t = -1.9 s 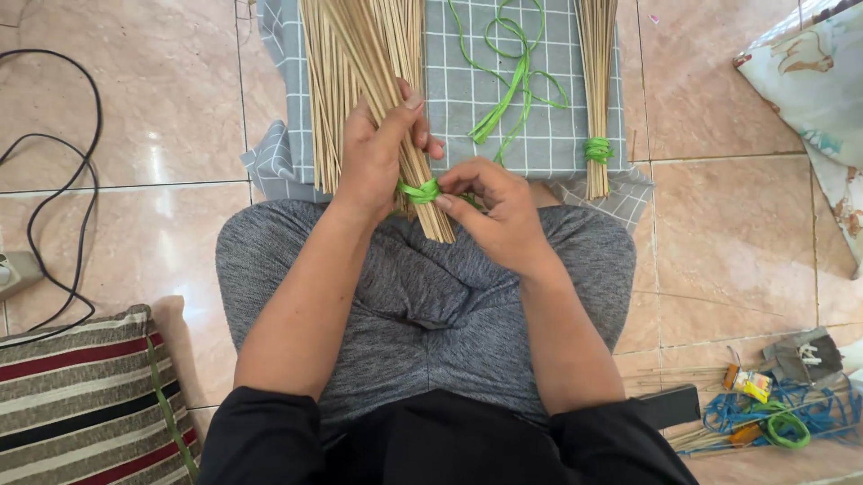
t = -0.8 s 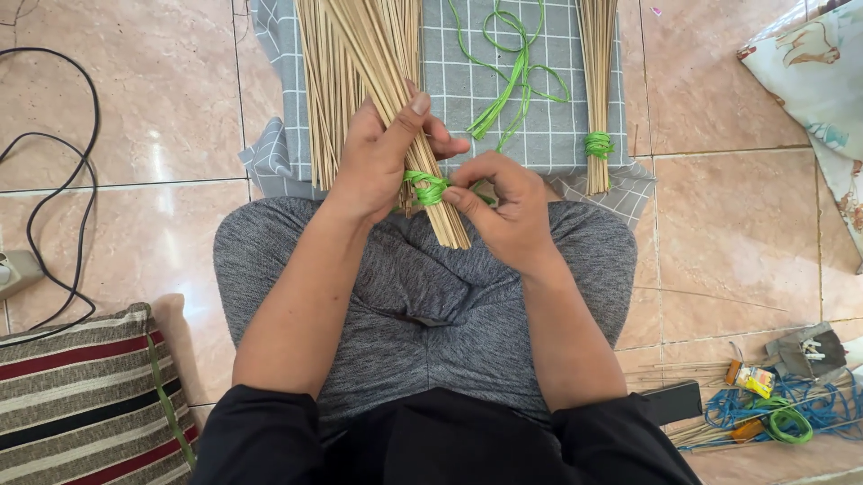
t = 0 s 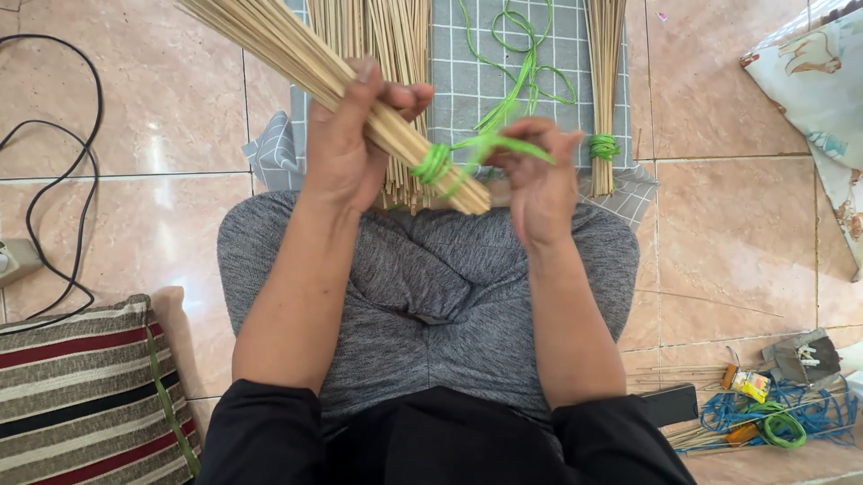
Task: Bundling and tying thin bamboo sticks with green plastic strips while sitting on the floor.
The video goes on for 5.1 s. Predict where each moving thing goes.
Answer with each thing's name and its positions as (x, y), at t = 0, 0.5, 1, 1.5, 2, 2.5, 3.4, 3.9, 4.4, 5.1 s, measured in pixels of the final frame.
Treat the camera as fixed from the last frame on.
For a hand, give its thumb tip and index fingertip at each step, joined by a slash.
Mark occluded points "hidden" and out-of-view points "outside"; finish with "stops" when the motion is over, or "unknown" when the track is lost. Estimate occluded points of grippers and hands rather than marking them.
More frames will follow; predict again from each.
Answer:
bundle of thin bamboo sticks: (321, 74) (368, 73) (281, 83) (371, 85) (358, 30) hidden hidden hidden hidden hidden
green plastic strip: (445, 159) (449, 218) (517, 76) (536, 37) stops
slim bundle of bamboo sticks: (604, 61) (604, 61) (604, 61) (604, 61) (604, 61) (604, 61) (604, 61) (614, 56) (613, 59) (471, 71)
green plastic strip with wide end: (603, 147) (603, 147) (603, 147) (603, 147) (603, 147) (603, 147) (603, 147) (599, 146) (613, 133) (490, 197)
left hand: (371, 78)/(384, 90) (417, 97)/(432, 103) (326, 72)/(334, 99) (412, 104)/(401, 99) (365, 88)/(322, 35) (364, 78)/(344, 15) (378, 90)/(351, 42) (359, 61)/(327, 20) (390, 72)/(347, 22) (483, 129)/(474, 81)
right hand: (582, 134)/(516, 131) (426, 199)/(415, 186) (557, 88)/(624, 44) (531, 118)/(556, 85) (525, 125)/(544, 90) (517, 129)/(533, 95) (495, 138)/(506, 102) (614, 107)/(628, 91) (601, 133)/(625, 106) (504, 169)/(498, 126)

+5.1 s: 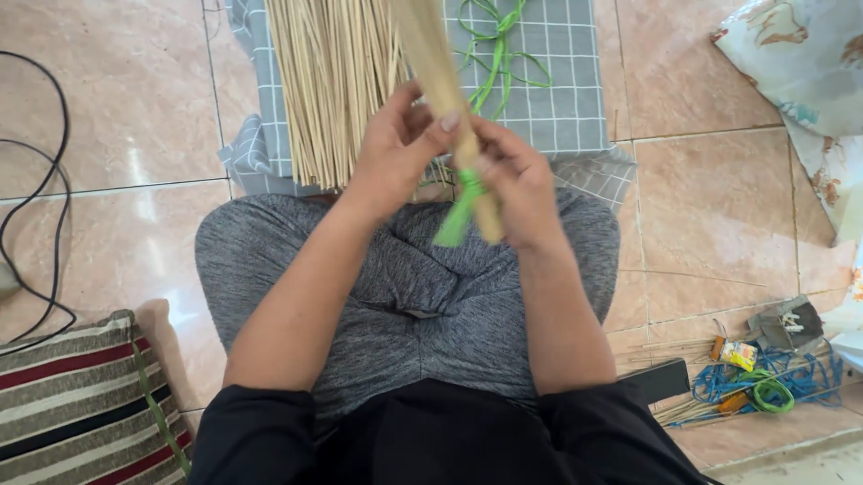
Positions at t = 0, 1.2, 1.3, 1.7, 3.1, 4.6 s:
slim bundle of bamboo sticks: (434, 67) (363, 93) (360, 95) (381, 95) (352, 94) (323, 61)
green plastic strip with wide end: (467, 191) (401, 197) (402, 191) (407, 207) (439, 198) (542, 53)
left hand: (454, 124)/(444, 79) (398, 95)/(398, 88) (391, 92)/(395, 95) (417, 105)/(423, 106) (394, 100)/(414, 118) (348, 89)/(309, 37)
right hand: (479, 163)/(471, 122) (422, 199)/(413, 174) (422, 193)/(414, 185) (436, 217)/(436, 217) (417, 149)/(395, 140) (557, 98)/(585, 68)

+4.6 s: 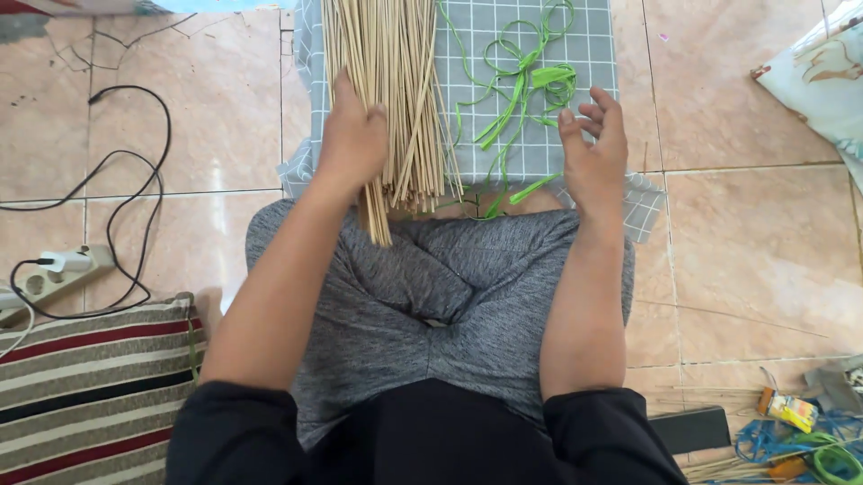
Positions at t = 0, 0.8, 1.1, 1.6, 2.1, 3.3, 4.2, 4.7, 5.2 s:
left hand: (374, 111)/(344, 69) (391, 94)/(372, 36) (419, 82)/(371, 41) (371, 62)/(332, 34) (310, 60)/(294, 36) (347, 71)/(320, 57) (360, 74)/(327, 56) stops
right hand: (563, 117)/(591, 90) (547, 123)/(575, 93) (540, 127)/(567, 96) (552, 126)/(573, 97) (543, 138)/(551, 129) (556, 124)/(579, 106) (537, 126)/(565, 97) (536, 127)/(561, 97) (544, 121)/(559, 93)

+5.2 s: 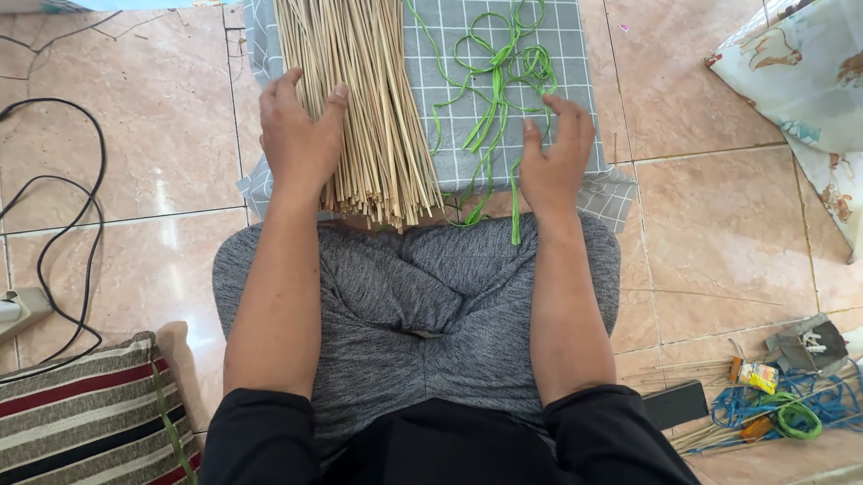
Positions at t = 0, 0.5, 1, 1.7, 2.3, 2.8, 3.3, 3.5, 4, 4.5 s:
left hand: (339, 88)/(296, 71) (335, 86)/(293, 71) (336, 86)/(288, 65) (346, 91)/(322, 90) (341, 81)/(321, 80) (341, 89)/(302, 57) (337, 81)/(315, 64) (332, 79)/(323, 65) (340, 70)/(328, 60) (349, 54)/(347, 66)
right hand: (530, 125)/(544, 97) (503, 129)/(471, 83) (520, 119)/(509, 93) (510, 128)/(501, 104) (511, 126)/(503, 105) (507, 123)/(500, 105) (503, 122)/(496, 106) stops

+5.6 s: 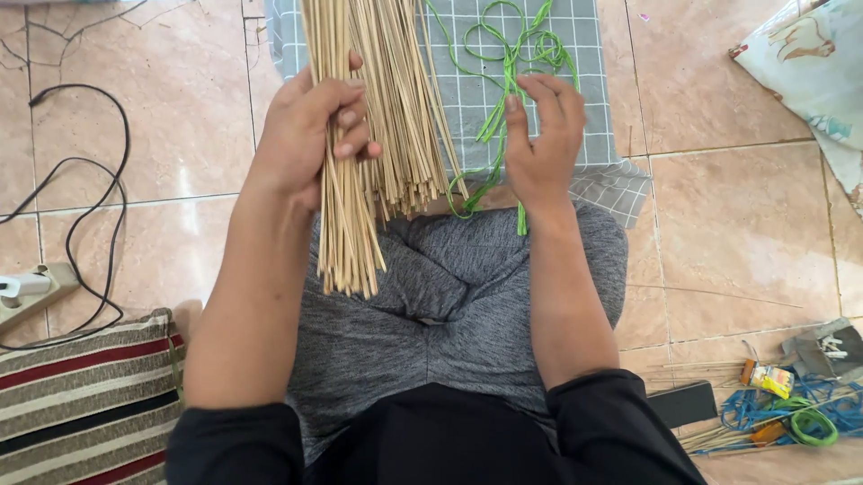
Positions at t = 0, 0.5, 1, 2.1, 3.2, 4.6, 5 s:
thick bunch of bamboo sticks: (334, 115) (338, 112) (350, 114) (481, 58) (761, 92) (712, 78) (706, 63)
left hand: (352, 80)/(362, 58) (359, 107)/(373, 80) (372, 126)/(381, 103) (462, 162)/(459, 82) (363, 120)/(307, 67) (357, 121)/(346, 97) (358, 120)/(348, 97)
right hand: (508, 102)/(516, 81) (417, 137)/(432, 96) (388, 133)/(387, 102) (400, 59)/(413, 53) (750, 47)/(784, 45) (617, 73)/(625, 72) (608, 92)/(617, 63)

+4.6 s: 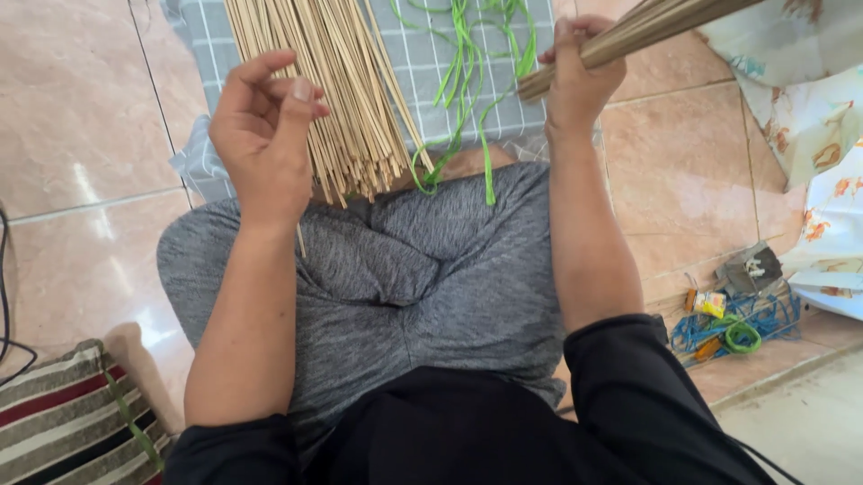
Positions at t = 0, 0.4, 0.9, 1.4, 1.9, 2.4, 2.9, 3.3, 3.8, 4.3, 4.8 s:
thick bunch of bamboo sticks: (647, 30) (641, 16) (664, 29) (654, 22) (640, 9) outside (301, 9) (247, 12) outside (492, 21) (669, 46)
left hand: (302, 87)/(286, 58) (303, 86)/(288, 58) (304, 92)/(290, 65) (307, 91)/(296, 65) (310, 92)/(299, 66) (345, 97)/(330, 67) (387, 3)/(374, 42) outside/(333, 67) outside/(355, 67) (564, 52)/(515, 93) (276, 73)/(261, 45)
right hand: (561, 28)/(569, 26) (552, 48)/(560, 17) (551, 47)/(576, 54) (547, 34)/(549, 28) (539, 31)/(542, 24) (526, 28)/(526, 29) (371, 133)/(374, 112) (369, 165)/(364, 108) (374, 157)/(365, 115) (427, 111)/(433, 90) (579, 37)/(579, 25)

